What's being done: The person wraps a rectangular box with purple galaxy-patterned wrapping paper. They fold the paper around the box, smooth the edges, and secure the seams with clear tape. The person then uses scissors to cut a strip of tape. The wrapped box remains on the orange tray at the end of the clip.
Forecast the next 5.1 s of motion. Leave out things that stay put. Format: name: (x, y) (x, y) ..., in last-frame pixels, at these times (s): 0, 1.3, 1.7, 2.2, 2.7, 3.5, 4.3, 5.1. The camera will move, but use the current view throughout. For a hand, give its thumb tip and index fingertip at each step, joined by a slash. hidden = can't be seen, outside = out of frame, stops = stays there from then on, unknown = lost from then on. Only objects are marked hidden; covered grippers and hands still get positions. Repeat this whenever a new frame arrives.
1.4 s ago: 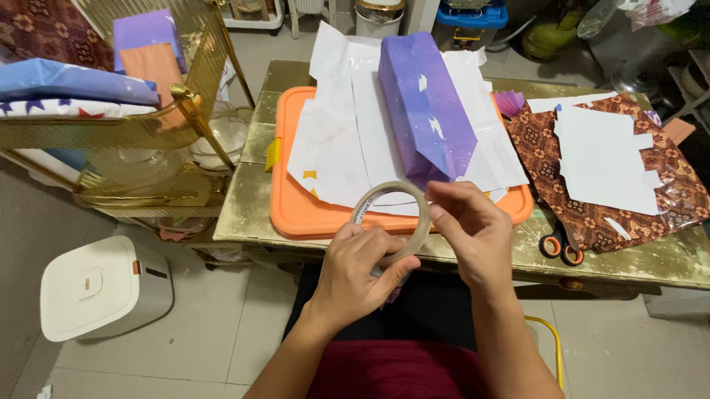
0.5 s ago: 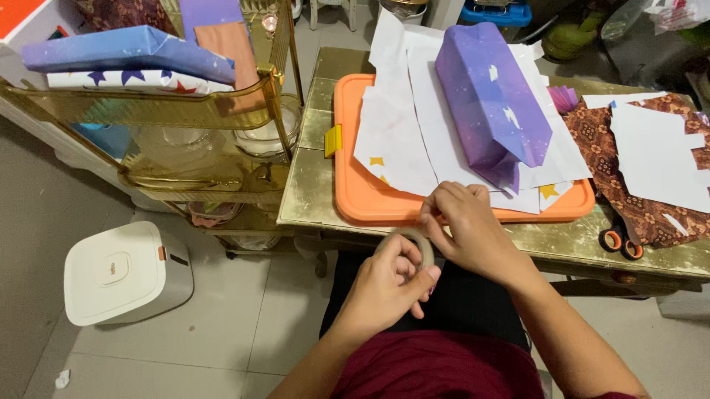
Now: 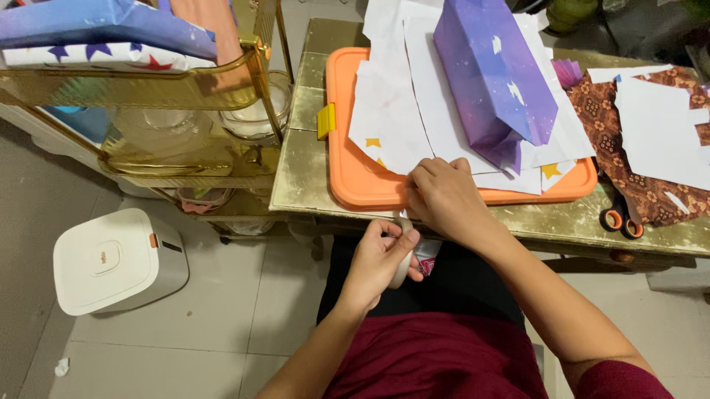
roll of clear tape: (401, 253) (403, 255) (401, 256) (397, 257) (396, 260) (393, 260) (392, 259) (408, 273)
black and orange scissors: (619, 208) (597, 225) (554, 227) (413, 197) (404, 200) (477, 221) (445, 223) (463, 236)
left hand: (412, 233)/(402, 235) (414, 239)/(398, 219) (410, 241)/(397, 219) (408, 240)/(394, 222) (401, 236)/(390, 222) (399, 236)/(392, 221) (396, 232)/(394, 221) (412, 252)/(409, 234)
right hand: (409, 190)/(416, 186) (588, 249)/(618, 243) (564, 257)/(540, 215) (428, 230)/(411, 199) (426, 224)/(397, 184) (501, 259)/(474, 230) (474, 246)/(444, 232) (494, 271)/(474, 242)

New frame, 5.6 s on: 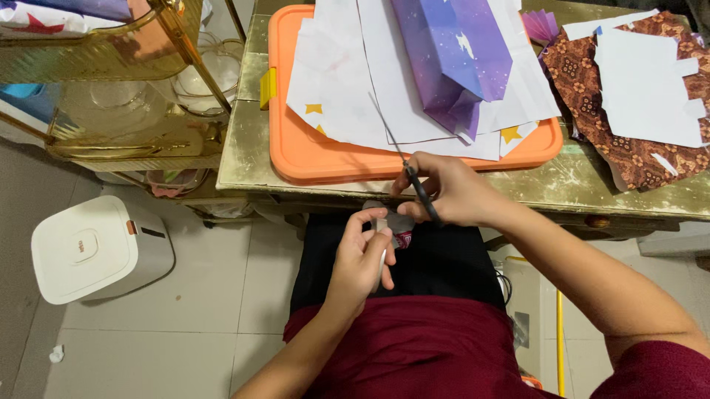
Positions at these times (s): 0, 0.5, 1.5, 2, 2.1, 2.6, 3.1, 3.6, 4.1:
roll of clear tape: (378, 255) (386, 237) (406, 239) (403, 242) (401, 244) (370, 244) stops
black and orange scissors: (406, 166) (400, 158) (437, 173) (427, 161) (422, 160) (379, 147) (444, 168) (431, 201) (429, 199)
left hand: (386, 231)/(387, 213) (392, 236)/(384, 202) (412, 278)/(392, 222) (413, 279)/(395, 225) (410, 274)/(389, 220) (382, 229)/(370, 200) (379, 222)/(376, 199) stops
right hand: (403, 213)/(406, 188) (394, 198)/(400, 180) (428, 209)/(428, 187) (412, 199)/(418, 181) (406, 200)/(413, 180) (379, 166)/(383, 146) (453, 220)/(448, 176) (452, 236)/(441, 218) (450, 232)/(438, 217)

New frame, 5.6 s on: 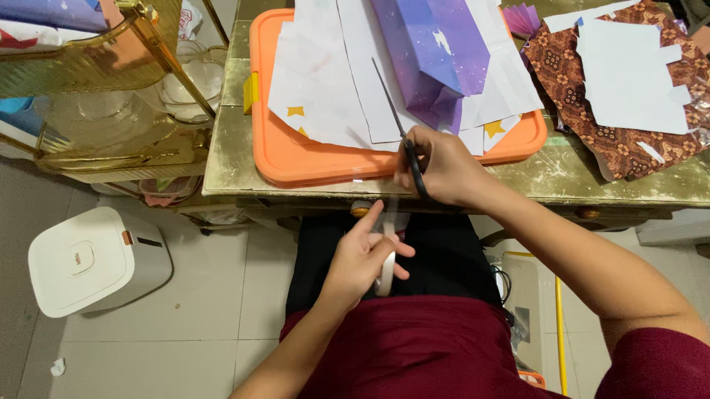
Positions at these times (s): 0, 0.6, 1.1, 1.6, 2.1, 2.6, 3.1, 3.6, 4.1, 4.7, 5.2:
roll of clear tape: (386, 262) (379, 240) (379, 241) (379, 242) (378, 244) (389, 259) (400, 259) (398, 251) (398, 243) stops
black and orange scissors: (406, 142) (378, 134) (456, 194) (435, 198) (435, 198) (449, 186) (415, 173) (414, 138) (405, 126) (462, 197) (452, 196)
left hand: (393, 238)/(378, 204) (379, 207)/(380, 195) (379, 211)/(381, 197) (381, 212)/(382, 199) (379, 215)/(383, 201) (395, 232)/(401, 215) (410, 230)/(414, 217) (408, 226)/(405, 203) (404, 211)/(401, 198) stops
right hand: (397, 179)/(404, 164) (392, 154)/(389, 132) (477, 233)/(467, 213) (459, 233)/(446, 216) (456, 233)/(447, 219) (457, 229)/(455, 210) (414, 215)/(420, 197) (410, 171)/(420, 154) (408, 162)/(422, 135) (485, 236)/(480, 219) (473, 232)/(464, 217)

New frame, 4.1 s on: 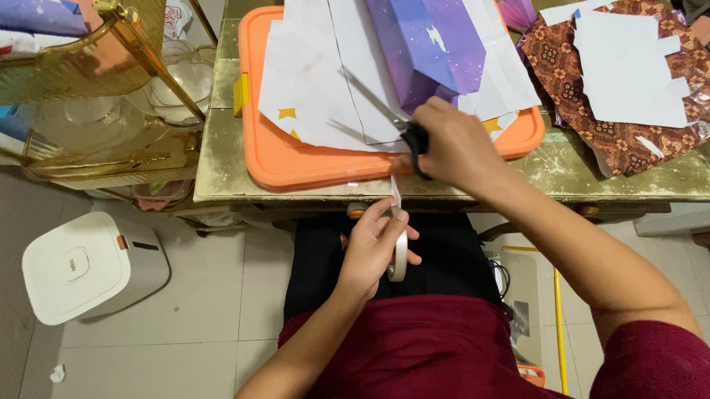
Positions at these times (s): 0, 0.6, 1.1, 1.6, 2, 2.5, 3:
roll of clear tape: (398, 245) (397, 243) (396, 244) (408, 264) (421, 260) (421, 245) (422, 239)
black and orange scissors: (403, 126) (462, 198) (452, 196) (459, 182) (444, 169) (436, 133) (434, 132)
left hand: (403, 213)/(400, 198) (400, 212)/(400, 200) (400, 215)/(401, 203) (417, 236)/(422, 222) (434, 239)/(433, 217) (429, 215)/(425, 199) (429, 207)/(421, 195)
right hand: (407, 163)/(420, 135) (487, 238)/(480, 219) (474, 234)/(465, 217) (468, 227)/(465, 207) (434, 207)/(440, 193) (432, 164)/(442, 147) (434, 164)/(448, 142)

